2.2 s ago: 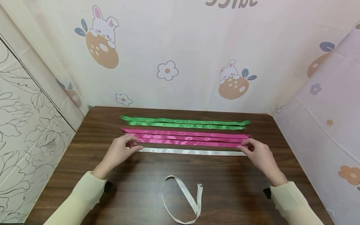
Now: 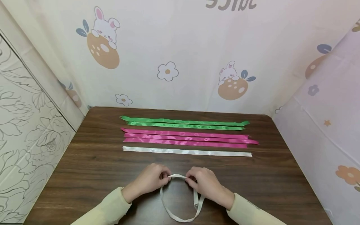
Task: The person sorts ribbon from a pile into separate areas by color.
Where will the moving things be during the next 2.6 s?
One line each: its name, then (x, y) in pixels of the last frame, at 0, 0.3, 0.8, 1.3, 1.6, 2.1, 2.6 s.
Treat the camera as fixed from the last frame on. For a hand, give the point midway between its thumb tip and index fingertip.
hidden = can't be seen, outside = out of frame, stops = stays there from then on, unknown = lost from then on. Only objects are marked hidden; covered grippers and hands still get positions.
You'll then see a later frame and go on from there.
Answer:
white satin ribbon: (164, 203) (155, 191) (176, 163) (184, 158) (186, 156) stops
left hand: (175, 178) (169, 173) (160, 169) (144, 164) (140, 160) (140, 156) (143, 156)
right hand: (191, 181) (201, 174) (220, 163) (238, 156) (246, 154) (246, 157) (244, 161)

